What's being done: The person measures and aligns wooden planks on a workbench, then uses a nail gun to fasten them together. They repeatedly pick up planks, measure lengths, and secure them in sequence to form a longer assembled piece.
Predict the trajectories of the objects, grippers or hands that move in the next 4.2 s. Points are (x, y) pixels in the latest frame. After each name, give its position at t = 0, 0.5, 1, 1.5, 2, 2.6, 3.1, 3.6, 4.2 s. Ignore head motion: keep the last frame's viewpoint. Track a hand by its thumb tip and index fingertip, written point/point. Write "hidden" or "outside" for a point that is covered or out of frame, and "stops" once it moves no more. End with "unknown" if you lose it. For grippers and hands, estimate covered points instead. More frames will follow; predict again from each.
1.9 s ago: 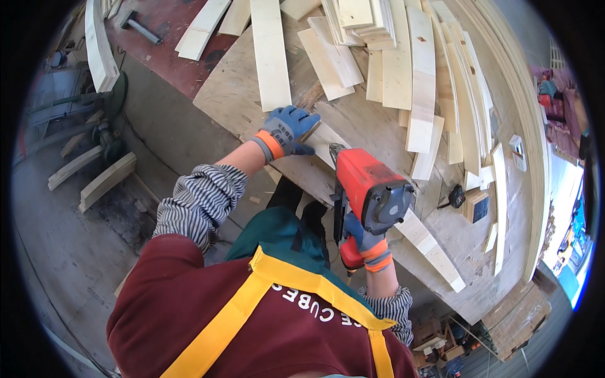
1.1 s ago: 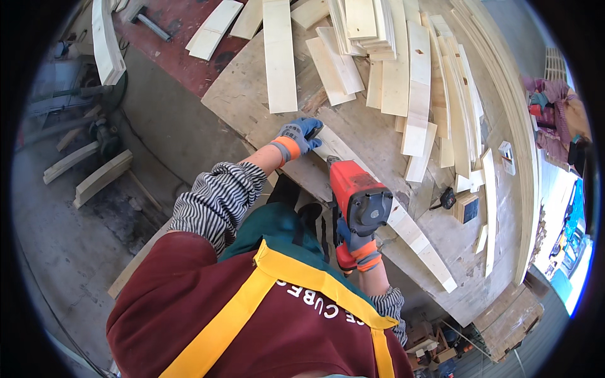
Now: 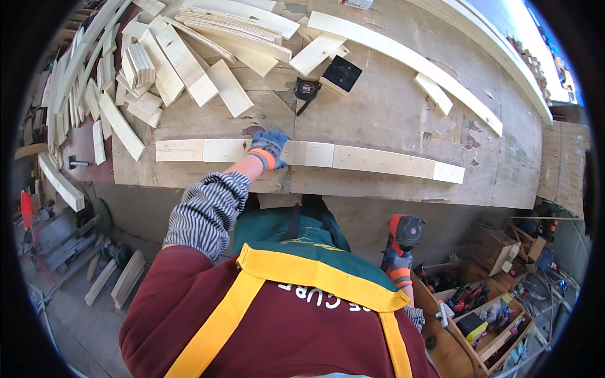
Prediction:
red nail gun: (404, 233) (424, 225) (471, 199) (459, 150) (470, 160) (470, 166) stops
long layered wooden plank assembly: (307, 154) (310, 161) (311, 152) (285, 161) (291, 163) (288, 156) (302, 163) (306, 156) (295, 153)
left hand: (284, 164)/(283, 141) (281, 173)/(282, 146) (277, 159)/(281, 131) (270, 171)/(266, 154) (267, 169)/(261, 155) (280, 163)/(271, 151) (285, 160)/(284, 156) (286, 164)/(282, 141) (290, 141)/(279, 148)
right hand: (390, 247)/(391, 246) (414, 238)/(414, 234) (461, 214)/(465, 210) (457, 163)/(469, 151) (468, 168)/(474, 162) (292, 142)/(300, 129) (304, 154)/(314, 153) (315, 143)/(323, 133) (295, 145)/(303, 146)

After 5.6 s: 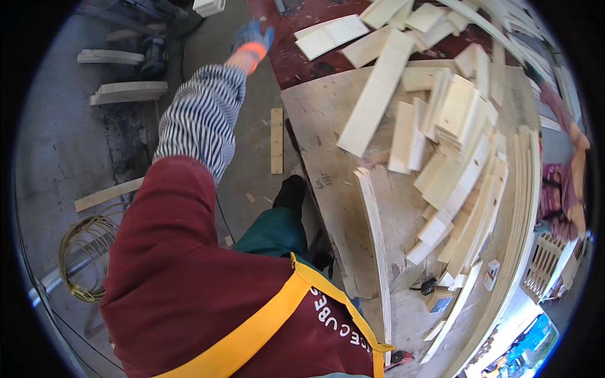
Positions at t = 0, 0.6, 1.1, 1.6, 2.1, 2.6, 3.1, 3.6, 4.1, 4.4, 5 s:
long layered wooden plank assembly: (380, 255) (380, 255) (380, 255) (380, 255) (380, 269) (374, 271) (371, 274) (359, 276) (359, 278) (363, 277) (373, 285)
steel hammer: (279, 5) outside (346, 106) (360, 352) (380, 339) (380, 326) (360, 332) (377, 344) (419, 311) (392, 336) (357, 357)
left hand: (269, 28)/(257, 24) outside (291, 139)/(287, 138) (361, 308)/(384, 302) (378, 286)/(387, 273) (377, 287)/(385, 276) (372, 289)/(382, 271) (348, 268)/(374, 264) (350, 269)/(377, 261) (349, 265)/(378, 260) (372, 305)/(387, 292)
right hand: (351, 311)/(365, 306) (315, 293)/(323, 289) (336, 248)/(352, 237) (356, 339)/(359, 336) (372, 325)/(379, 329) (371, 318)/(378, 319) (351, 323)/(356, 320) (372, 337)/(373, 335) (424, 305)/(422, 304) (392, 329)/(391, 326) (352, 353)/(354, 349)

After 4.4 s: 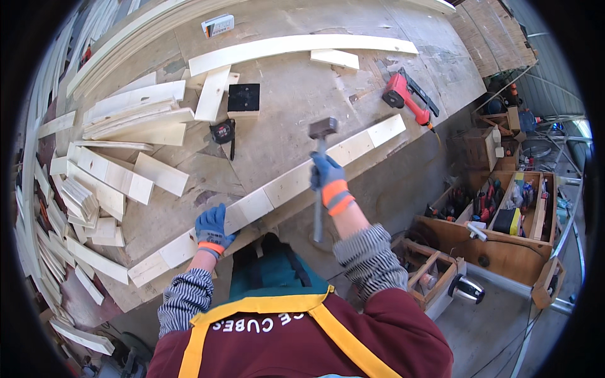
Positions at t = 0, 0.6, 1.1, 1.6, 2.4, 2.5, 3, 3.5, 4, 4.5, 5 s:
long layered wooden plank assembly: (274, 192) (283, 176) (289, 189) (289, 193) (254, 200) (248, 203) (292, 181) (271, 194) (239, 206) (222, 220) (222, 220)
steel hammer: (321, 156) (386, 185) (394, 167) (393, 173) (312, 93) (306, 92) stops
left hand: (234, 235)/(220, 204) (291, 187)/(271, 169) (294, 198)/(284, 188) (293, 198)/(281, 190) (290, 198)/(277, 167) (289, 195)/(280, 167) (298, 199)/(279, 164) (273, 206)/(255, 188) (283, 194)/(261, 171) (118, 255)/(112, 272) (132, 288)/(110, 286)
right hand: (315, 155)/(312, 156) (381, 193)/(378, 187) (391, 180)/(388, 170) (387, 185)/(385, 175) (316, 98)/(311, 88) (308, 99)/(302, 87) (333, 173)/(322, 146) (334, 171)/(323, 145) (310, 198)/(305, 171) (266, 249)/(258, 222) (236, 242)/(226, 217)

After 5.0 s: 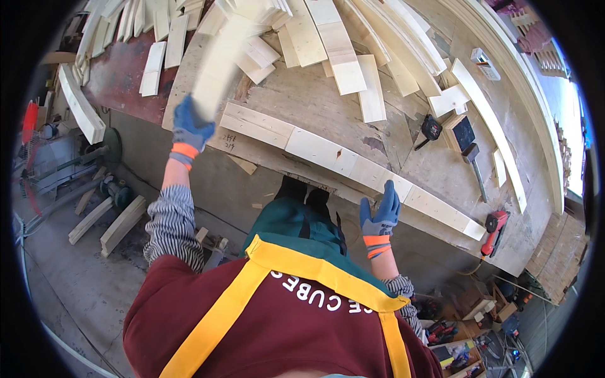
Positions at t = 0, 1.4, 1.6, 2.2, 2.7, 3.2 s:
long layered wooden plank assembly: (359, 168) (370, 176) (372, 176) (378, 180) (344, 166) (346, 168)
pale wooden plank: (223, 57) (267, 129) (266, 128) (268, 127) stops
left hand: (211, 121)/(189, 96) (234, 128)/(232, 119) (234, 127)/(231, 120) (235, 127)/(233, 118) (235, 128)/(233, 119) (234, 132)/(231, 121)
right hand: (365, 200)/(388, 182) (321, 169)/(329, 142) (321, 169)/(331, 143) (326, 172)/(332, 141) (264, 19)/outside (318, 39)/(348, 19)

